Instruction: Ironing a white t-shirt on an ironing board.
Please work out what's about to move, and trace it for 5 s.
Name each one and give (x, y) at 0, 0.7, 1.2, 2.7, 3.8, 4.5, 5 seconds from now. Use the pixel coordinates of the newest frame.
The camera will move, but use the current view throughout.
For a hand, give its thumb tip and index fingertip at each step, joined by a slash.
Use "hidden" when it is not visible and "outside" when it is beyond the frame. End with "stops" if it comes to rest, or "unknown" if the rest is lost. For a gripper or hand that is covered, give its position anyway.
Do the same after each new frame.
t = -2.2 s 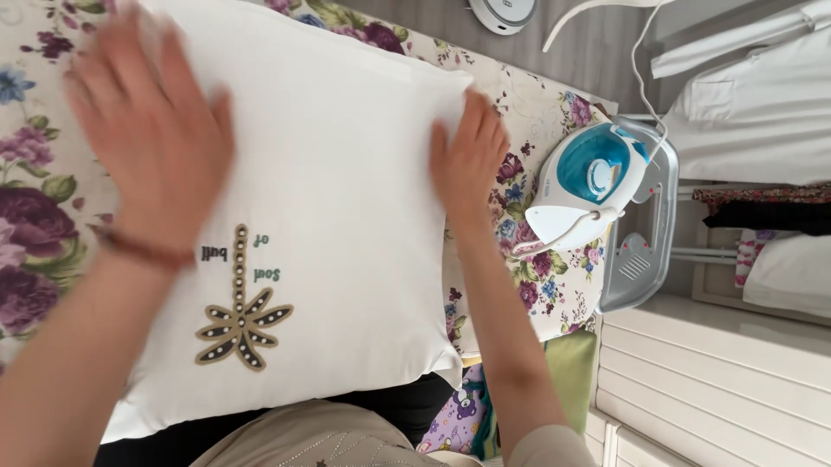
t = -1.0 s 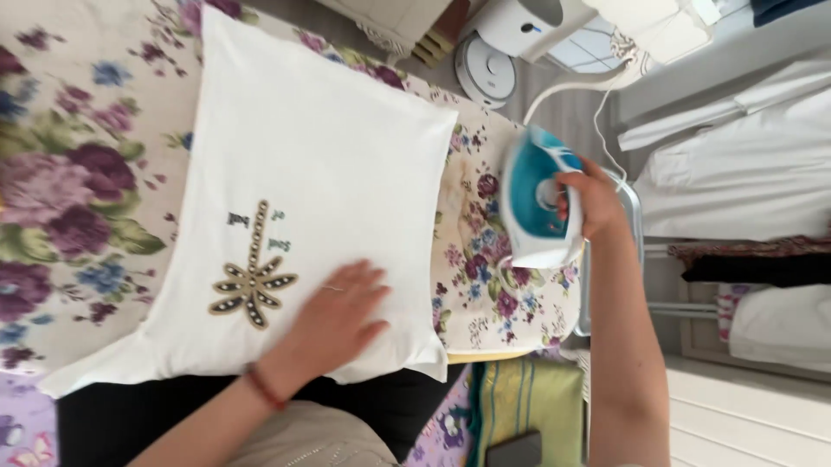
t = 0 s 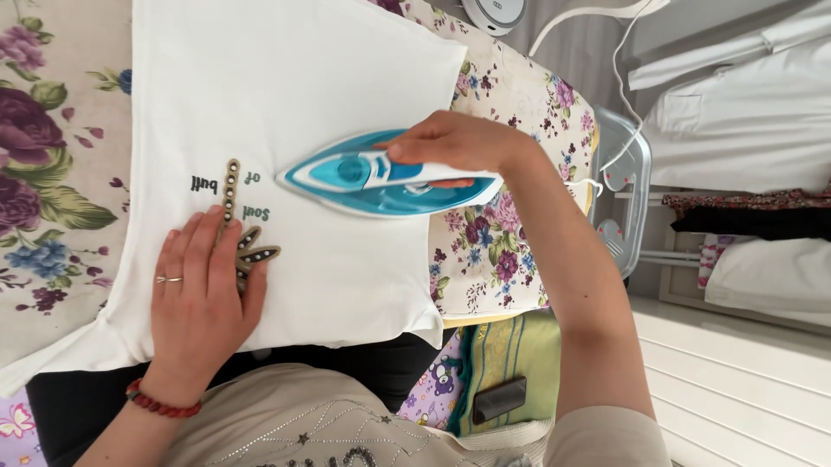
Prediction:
teal and white steam iron: (393, 175) (390, 236) (396, 259) (375, 126) (289, 5) outside (223, 27)
left hand: (260, 262)/(235, 222) (236, 252)/(229, 220) (249, 255)/(233, 218) (251, 260)/(236, 226) outside (168, 141)/(170, 152) (167, 134)/(168, 145)
right hand: (391, 151)/(382, 158) (389, 246)/(379, 241) (420, 306)/(378, 258) (371, 125)/(362, 80) outside outside (225, 23)/outside

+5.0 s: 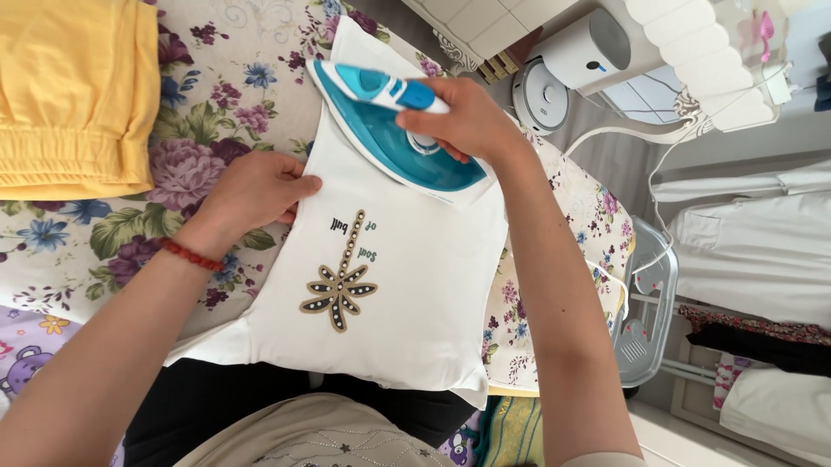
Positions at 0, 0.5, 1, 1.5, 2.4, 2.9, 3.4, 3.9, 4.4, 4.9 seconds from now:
white t-shirt with palm tree design: (393, 230) (393, 230) (393, 230) (393, 230) (393, 230) (393, 230) (393, 230) (367, 221) (348, 221) (365, 228)
teal and white steam iron: (405, 130) (402, 139) (391, 138) (339, 168) (293, 211) (274, 209) (543, 226) (584, 282) (602, 284) (602, 284)
left hand: (317, 183)/(309, 189) (317, 183)/(308, 190) (292, 291)/(272, 289) (272, 306)/(260, 307) (264, 312)/(254, 316) (259, 313)/(245, 319) (272, 293)/(244, 301) (265, 238)/(233, 255) (305, 241)/(304, 233) (491, 150)/(488, 135)
right hand: (400, 124)/(399, 99) (400, 139)/(398, 101) (387, 133)/(372, 102) (334, 178)/(313, 137) (269, 215)/(265, 187) (254, 208)/(257, 164) (553, 216)/(550, 199) (586, 274)/(624, 263) (465, 312)/(479, 298) (474, 288)/(480, 294)

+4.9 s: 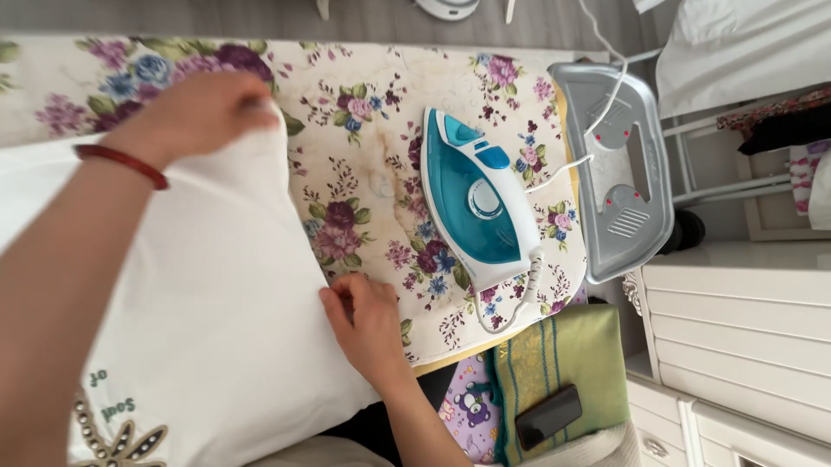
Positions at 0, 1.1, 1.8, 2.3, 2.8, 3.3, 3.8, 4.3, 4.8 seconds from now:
white t-shirt with palm tree design: (162, 298) (149, 273) (141, 322) stops
teal and white steam iron: (478, 197) (478, 197) (465, 203) (311, 336) (281, 304) (255, 245) (236, 215) (219, 188) (214, 181)
left hand: (270, 118)/(258, 102) (311, 185)/(290, 129) (304, 177)/(283, 114) (277, 113)/(266, 95) (273, 102)/(261, 100) (225, 93)/(208, 95) (172, 138)/(143, 139) (156, 144)/(137, 138) (150, 145)/(126, 141)
right hand: (324, 292)/(338, 294) (277, 333)/(305, 274) (469, 180)/(495, 152) (328, 325)/(344, 269) (304, 282)/(333, 240) (283, 216)/(314, 178) (268, 174)/(300, 133) (265, 96)/(269, 117) (255, 86)/(235, 96)

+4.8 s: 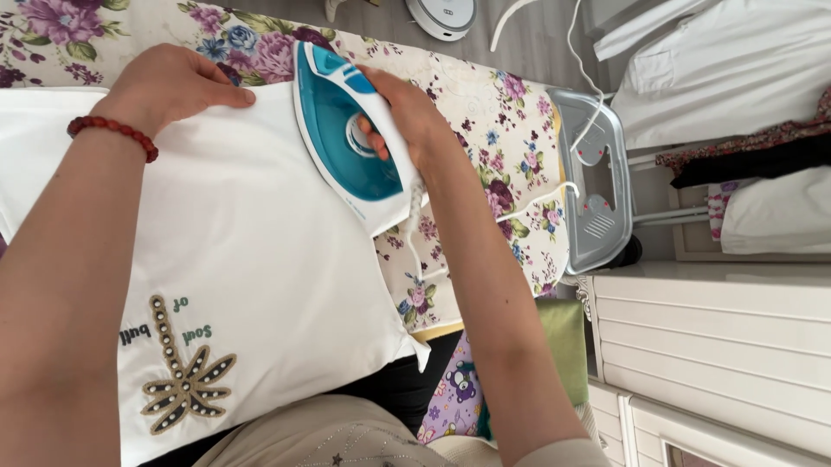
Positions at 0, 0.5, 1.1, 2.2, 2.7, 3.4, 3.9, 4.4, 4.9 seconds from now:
white t-shirt with palm tree design: (221, 253) (221, 253) (239, 266) (233, 214) (274, 238) (564, 107) (624, 289) (499, 183) outside
teal and white steam iron: (353, 136) (490, 178) (780, 325) stops
left hand: (250, 106)/(223, 100) (112, 252)/(93, 245) (192, 408)/(158, 407) (218, 300)/(203, 283) (128, 294)/(73, 240) unknown
right hand: (372, 67)/(345, 73) (514, 114)/(496, 138) (399, 342)/(402, 326) (389, 242)/(387, 230) (529, 171)/(526, 154) unknown

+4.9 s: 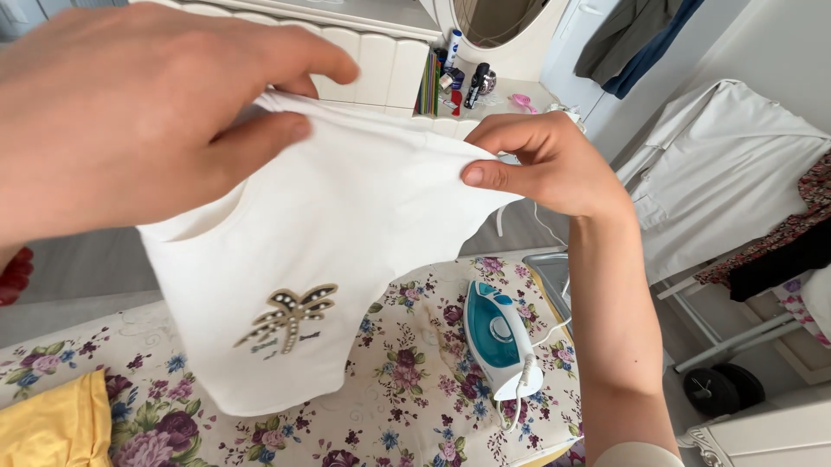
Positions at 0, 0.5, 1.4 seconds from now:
white t-shirt with palm tree design: (305, 246) (377, 269) (266, 303)
left hand: (297, 137)/(317, 100) (389, 206)/(373, 193) (93, 207)/(146, 205)
right hand: (464, 178)/(462, 171) (481, 176)/(480, 158) (476, 312)/(464, 306)

